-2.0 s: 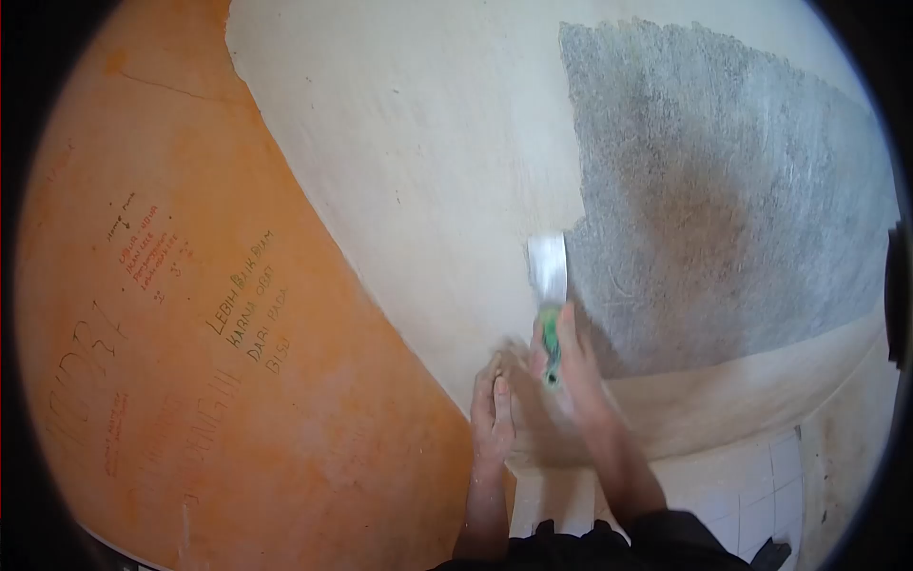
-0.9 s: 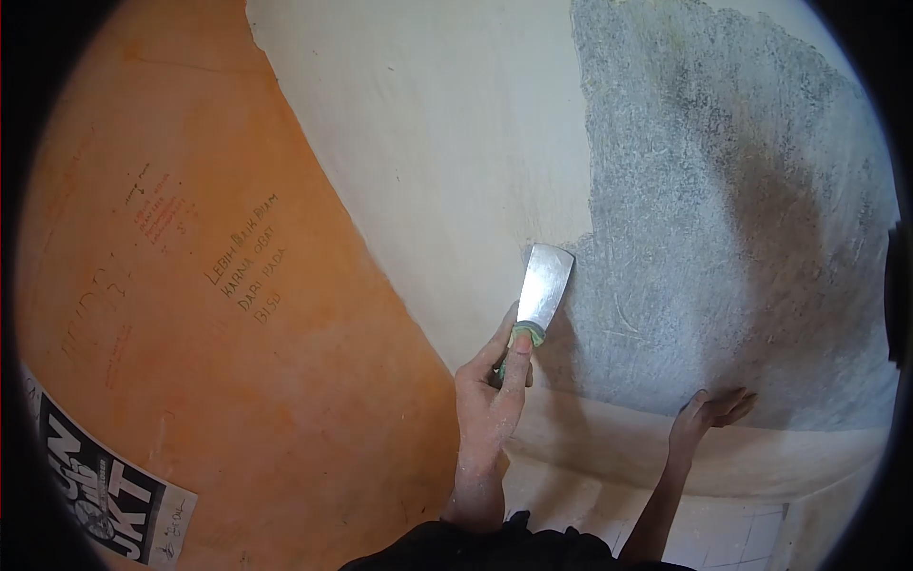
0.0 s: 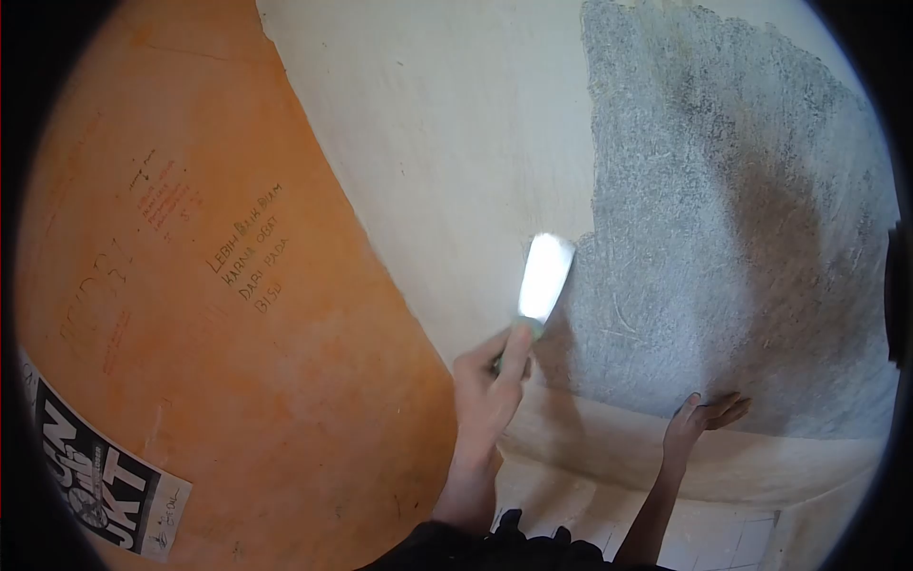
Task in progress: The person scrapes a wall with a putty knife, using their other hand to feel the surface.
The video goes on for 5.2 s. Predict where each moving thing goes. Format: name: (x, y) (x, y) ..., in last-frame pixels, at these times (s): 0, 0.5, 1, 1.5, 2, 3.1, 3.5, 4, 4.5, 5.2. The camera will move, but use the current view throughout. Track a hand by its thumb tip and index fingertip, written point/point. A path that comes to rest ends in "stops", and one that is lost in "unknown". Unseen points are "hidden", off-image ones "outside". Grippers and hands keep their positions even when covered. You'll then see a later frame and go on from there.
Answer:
putty knife with green handle: (535, 307) (508, 305) (539, 308) (532, 324) (527, 309) (555, 313) (563, 310) (549, 217) (524, 225) (544, 348)
left hand: (526, 327)/(536, 328) (510, 346)/(489, 307) (528, 347)/(518, 310) (524, 347)/(514, 319) (514, 347)/(506, 317) (556, 360)/(540, 333) (569, 341)/(550, 316) (559, 266)/(528, 234) (533, 263)/(507, 233) (546, 368)/(534, 337)

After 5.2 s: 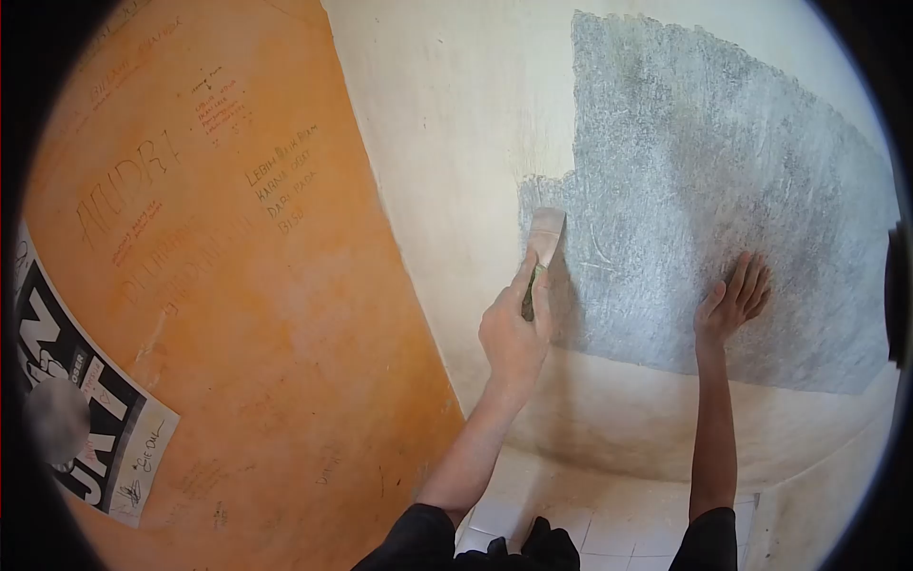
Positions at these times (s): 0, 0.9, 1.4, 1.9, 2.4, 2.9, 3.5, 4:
putty knife with green handle: (541, 257) (556, 128) (544, 239) (545, 261) (525, 225) (520, 189) (511, 236) (520, 244)
left hand: (545, 270)/(531, 252) (560, 158)/(537, 137) (545, 269)/(533, 249) (548, 270)/(537, 248) (529, 243)/(518, 229) (524, 206)/(512, 190) (510, 252)/(501, 236) (519, 260)/(506, 241)

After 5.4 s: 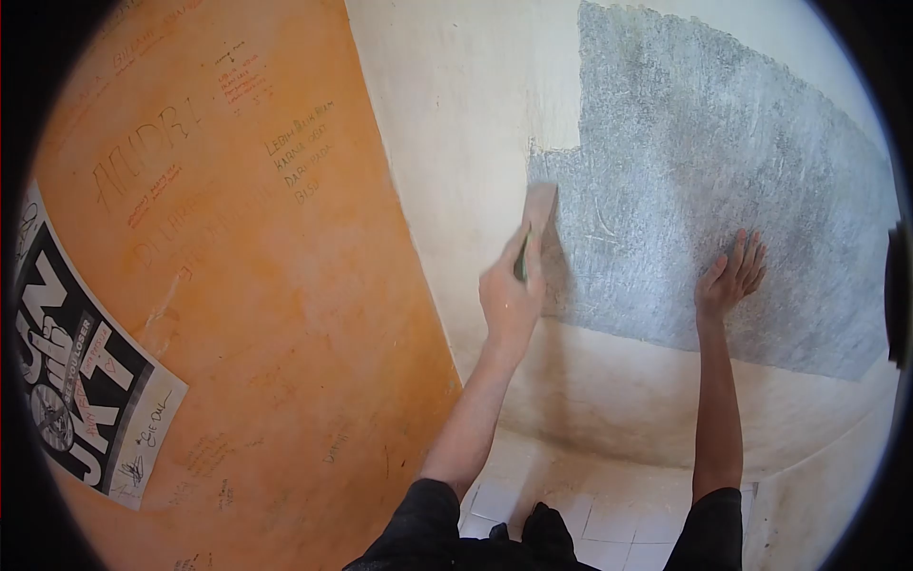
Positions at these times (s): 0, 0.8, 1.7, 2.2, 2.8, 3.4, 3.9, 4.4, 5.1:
putty knife with green handle: (534, 228) (532, 127) (533, 114) (535, 186) (550, 274) (547, 210) (537, 199) (537, 206) (530, 196)
left hand: (536, 241)/(524, 225) (539, 144)/(521, 134) (538, 132)/(523, 129) (536, 203)/(525, 189) (544, 285)/(554, 289) (526, 221)/(547, 233) (515, 211)/(530, 225) (518, 222)/(536, 235) (512, 213)/(537, 223)

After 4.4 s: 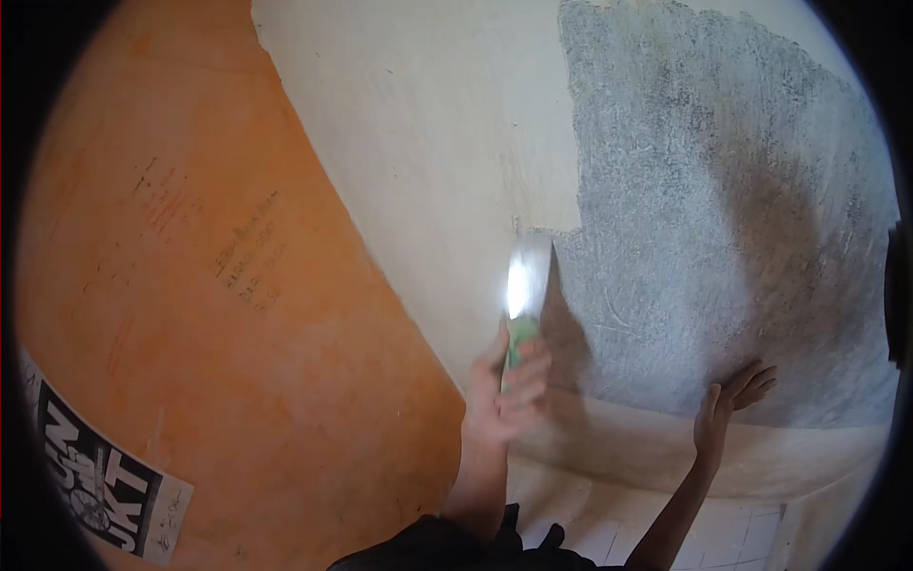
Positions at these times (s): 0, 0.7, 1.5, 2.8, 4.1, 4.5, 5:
putty knife with green handle: (525, 310) (515, 301) (517, 302) (503, 285) (544, 307) (541, 310) (538, 243)
left hand: (504, 326)/(519, 356) (495, 319)/(520, 344) (494, 321)/(524, 348) (479, 292)/(495, 322) (515, 323)/(531, 355) (515, 323)/(530, 357) (511, 264)/(533, 297)
right hand: (715, 384)/(762, 362) (717, 401)/(752, 373) (711, 399)/(751, 374) (714, 400)/(738, 375) (703, 398)/(739, 374) stops

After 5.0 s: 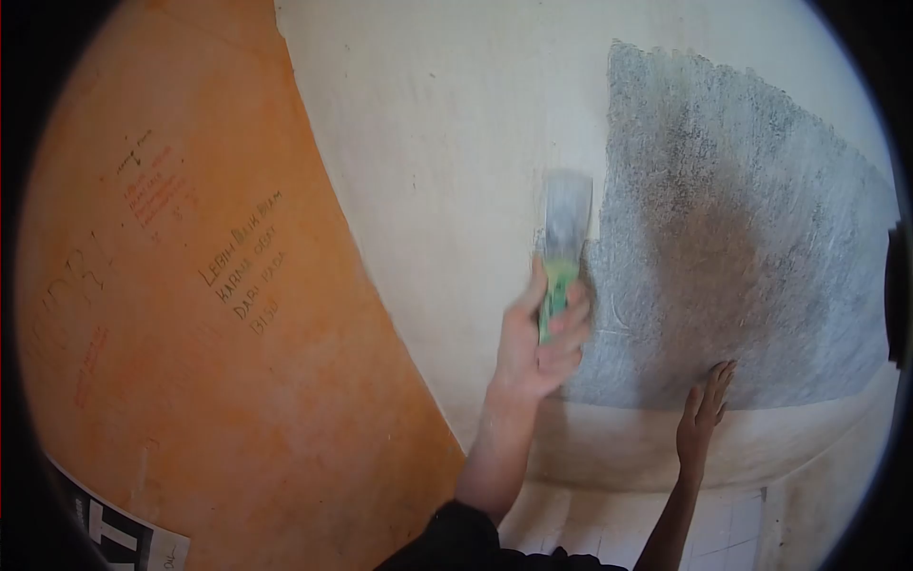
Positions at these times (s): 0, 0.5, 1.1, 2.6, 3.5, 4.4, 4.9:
putty knife with green handle: (564, 253) (590, 280) (586, 316) (577, 311) (556, 306) (547, 302) (553, 291)
left hand: (533, 274)/(564, 302) (562, 292)/(591, 322) (562, 329)/(584, 361) (551, 327)/(570, 360) (531, 316)/(556, 352) (523, 311)/(544, 345) (525, 308)/(553, 340)

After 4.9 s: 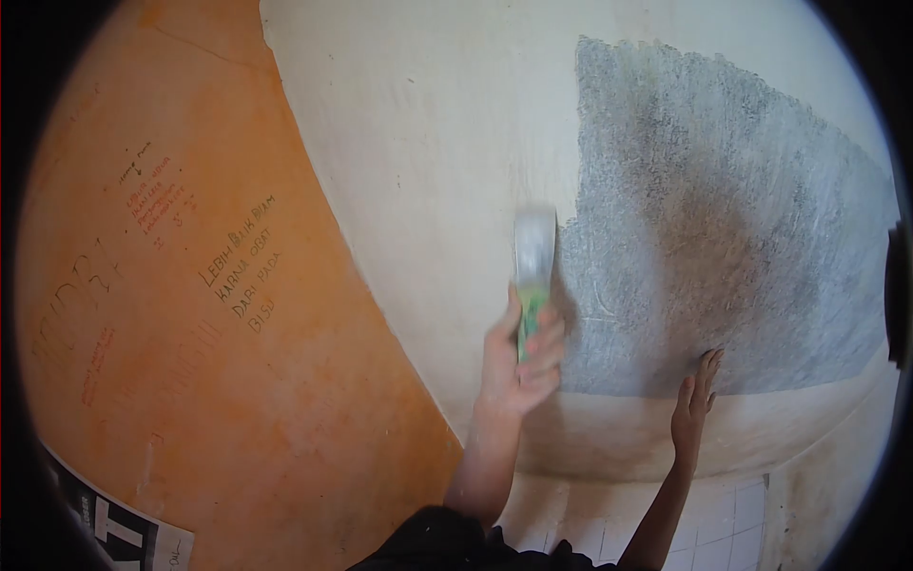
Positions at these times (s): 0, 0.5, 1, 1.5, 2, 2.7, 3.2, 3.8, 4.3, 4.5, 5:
putty knife with green handle: (534, 280) (538, 325) (554, 310) (560, 290) (538, 190) (541, 315) (542, 334) (563, 368) (555, 358) (543, 325) (531, 315)
left hand: (508, 297)/(535, 326) (516, 335)/(536, 365) (535, 326)/(558, 352) (537, 310)/(558, 337) (512, 216)/(541, 244) (519, 318)/(543, 345) (521, 337)/(541, 364) (541, 374)/(561, 379) (454, 361)/(420, 339) (465, 361)/(427, 342) (472, 357)/(428, 342)

